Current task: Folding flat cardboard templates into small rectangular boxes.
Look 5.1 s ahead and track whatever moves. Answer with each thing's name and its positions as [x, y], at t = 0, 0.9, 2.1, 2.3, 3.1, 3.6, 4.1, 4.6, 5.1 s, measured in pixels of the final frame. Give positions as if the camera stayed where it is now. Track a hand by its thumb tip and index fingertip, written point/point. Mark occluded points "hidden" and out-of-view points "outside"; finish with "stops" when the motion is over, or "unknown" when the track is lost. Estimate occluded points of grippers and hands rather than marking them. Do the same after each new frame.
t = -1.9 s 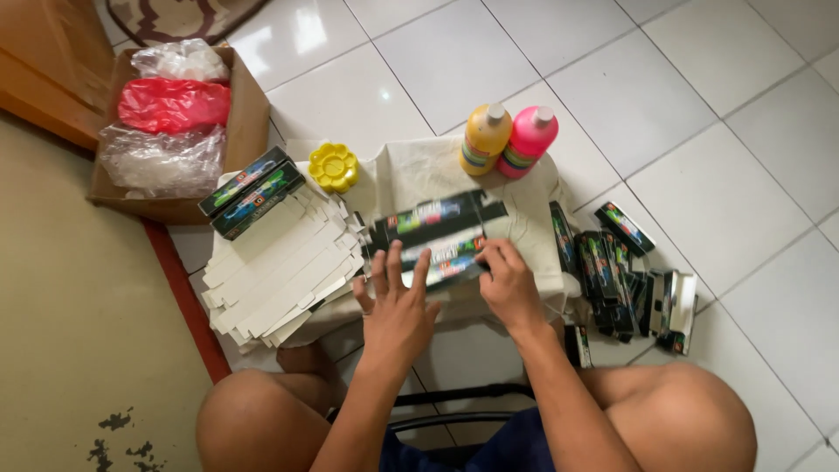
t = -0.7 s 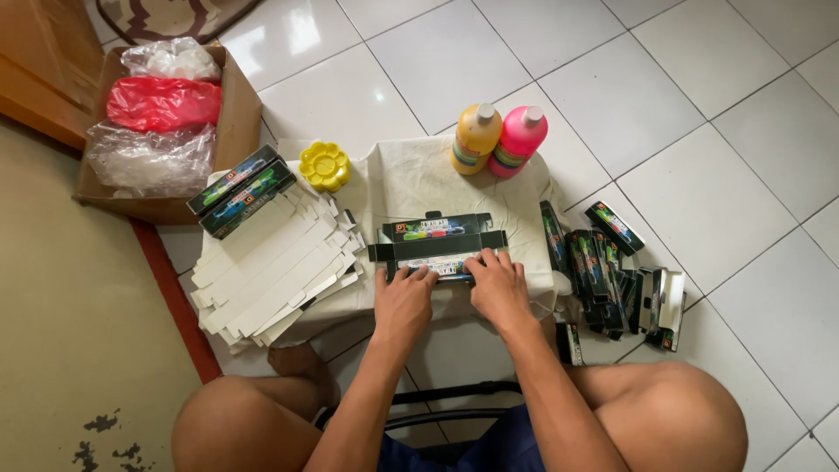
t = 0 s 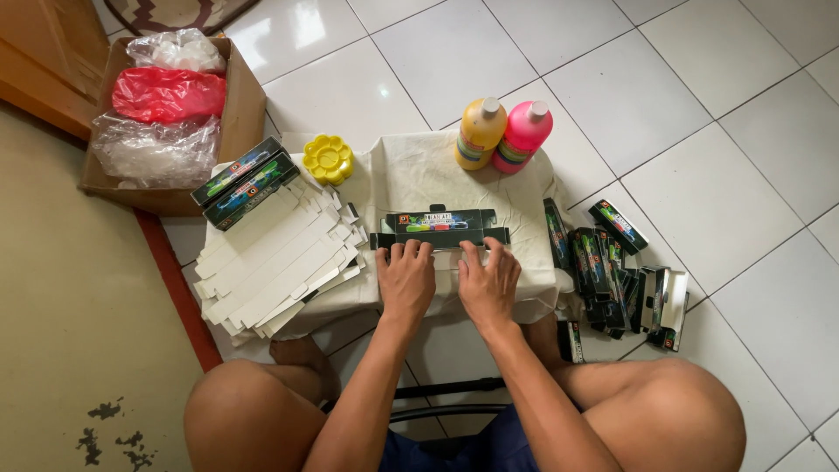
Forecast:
left hand: [427, 260]/[426, 255] [436, 281]/[439, 259] [418, 282]/[420, 273] [419, 277]/[427, 275] [441, 297]/[443, 274] [450, 311]/[441, 278] [450, 349]/[435, 304] [443, 301]/[434, 263] [432, 291]/[435, 261]
right hand: [465, 264]/[463, 249] [452, 277]/[446, 259] [458, 285]/[462, 283] [454, 278]/[457, 273] [456, 295]/[450, 274] [458, 283]/[459, 254] [458, 263]/[457, 260] [446, 274]/[442, 258] [447, 290]/[442, 260]

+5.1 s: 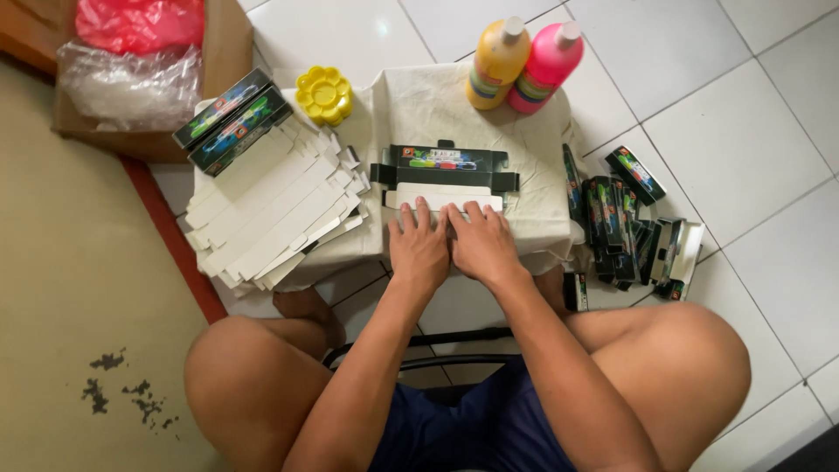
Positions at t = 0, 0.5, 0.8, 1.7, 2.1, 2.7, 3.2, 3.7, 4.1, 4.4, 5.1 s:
black printed cardboard box template: [444, 181] [447, 186] [444, 186] [443, 183] [447, 181] [444, 174] [443, 172] [444, 153] [438, 157] [440, 151] [442, 148]
left hand: [441, 242]/[444, 210] [439, 251]/[433, 214] [445, 259]/[433, 213] [451, 259]/[433, 202] [454, 243]/[441, 201] [457, 244]/[447, 201] [459, 219]/[445, 196] [444, 192]/[442, 176] stops
right hand: [456, 241]/[451, 209] [456, 252]/[458, 214] [463, 229]/[470, 190] [482, 198]/[482, 185] [477, 197]/[487, 157] [456, 197]/[462, 180] [471, 184]/[465, 171] [451, 194]/[448, 174] [449, 191]/[448, 171] [449, 190]/[457, 171] [494, 168]/[485, 167]

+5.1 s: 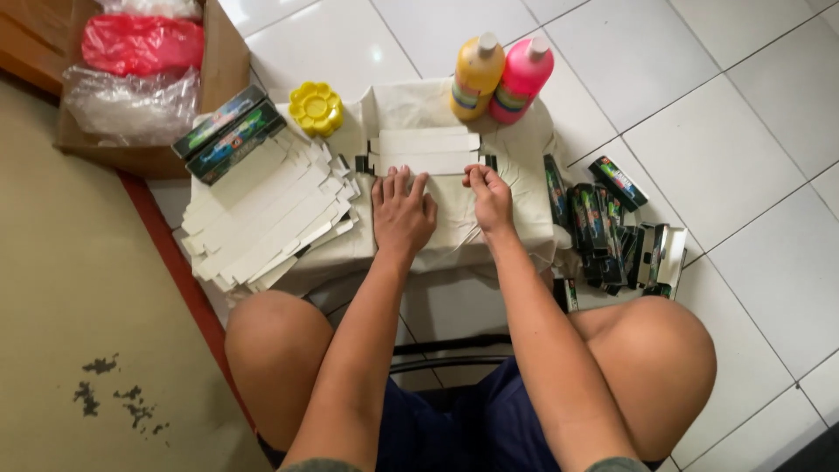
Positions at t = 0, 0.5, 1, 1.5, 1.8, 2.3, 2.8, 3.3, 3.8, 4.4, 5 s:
right hand: [475, 169]/[466, 170] [459, 171]/[455, 177] [444, 193]/[438, 175] [445, 191]/[454, 174] [444, 192]/[443, 176] [441, 194]/[437, 179] stops

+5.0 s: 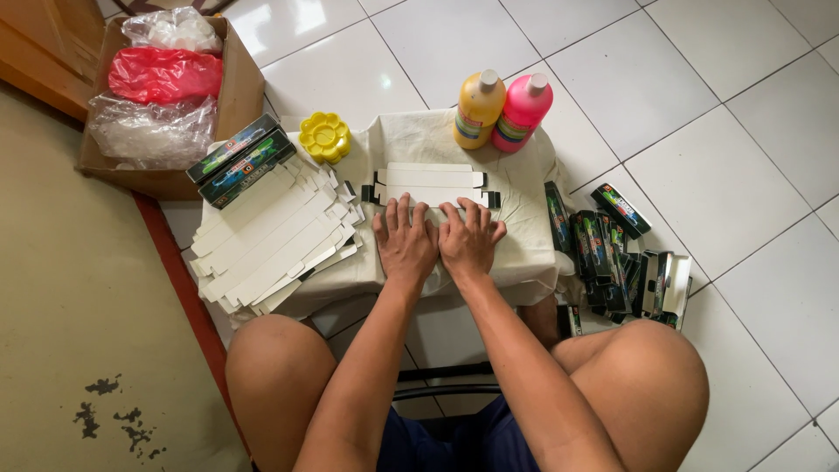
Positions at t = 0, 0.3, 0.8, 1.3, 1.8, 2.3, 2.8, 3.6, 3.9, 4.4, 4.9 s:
black printed cardboard box template: [430, 186] [429, 187] [430, 187] [428, 186] [435, 184] [439, 185] [443, 170] [441, 181] [442, 183] [439, 183] [435, 181]
right hand: [450, 224]/[443, 210] [452, 222]/[449, 209] [452, 217]/[455, 206] [459, 208]/[474, 196] [461, 217]/[477, 197] [466, 208]/[476, 201] [465, 199]/[486, 185] [470, 197]/[489, 181] [443, 218]/[443, 211] stops

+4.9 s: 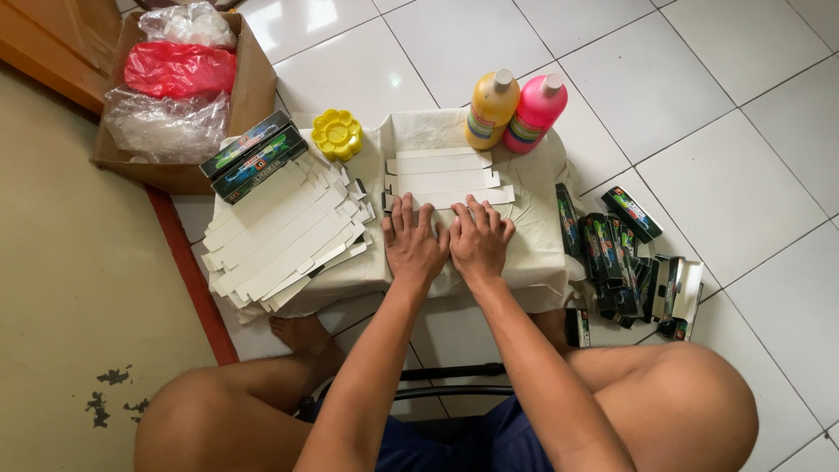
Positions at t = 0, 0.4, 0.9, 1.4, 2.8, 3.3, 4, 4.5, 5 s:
black printed cardboard box template: [446, 180] [449, 179] [450, 181] [449, 190] [453, 190] [450, 188] [447, 185] [455, 189] [412, 187]
left hand: [439, 227]/[429, 213] [439, 225]/[425, 213] [440, 227]/[430, 215] [435, 235]/[434, 228] [439, 237]/[406, 214] [445, 238]/[434, 210] [442, 246]/[438, 228] [450, 252]/[421, 206] [423, 236]/[406, 209]
right hand: [457, 219]/[453, 208] [460, 220]/[469, 209] [485, 194]/[511, 177] [479, 210]/[498, 191] [461, 226]/[467, 216] [460, 225]/[465, 215] [491, 201]/[503, 204] [452, 212]/[461, 213] [385, 281]/[393, 233]

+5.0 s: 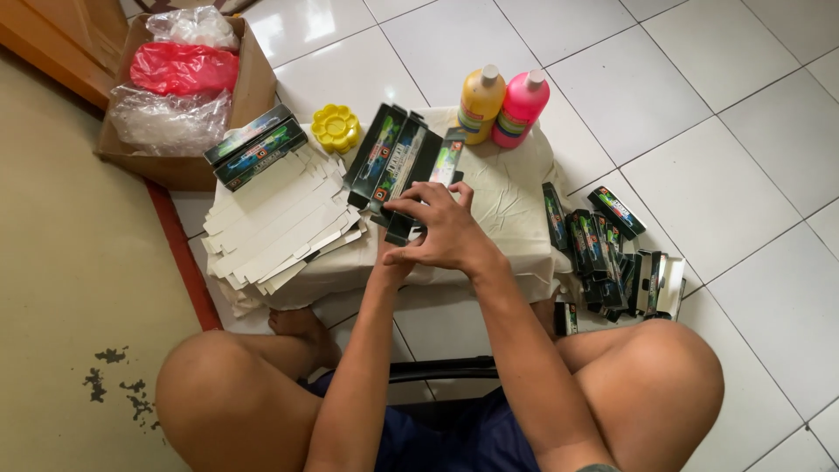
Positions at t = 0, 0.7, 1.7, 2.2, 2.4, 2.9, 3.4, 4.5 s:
black printed cardboard box template: [406, 170] [429, 190] [421, 189] [429, 196] [431, 199] [417, 184] [427, 199] [432, 189]
left hand: [417, 221]/[401, 196] [388, 218]/[392, 216] [415, 202]/[394, 192] [401, 194]/[403, 198] [401, 198]/[399, 200] [421, 211]/[414, 206] [456, 240]/[451, 239] [441, 234]/[440, 208]
right hand: [380, 254]/[388, 210] [438, 198]/[459, 160] [430, 198]/[428, 191] [453, 192]/[456, 192] [461, 189]/[462, 191] [462, 176]/[480, 154] [442, 224]/[444, 217] [450, 207]/[460, 176]

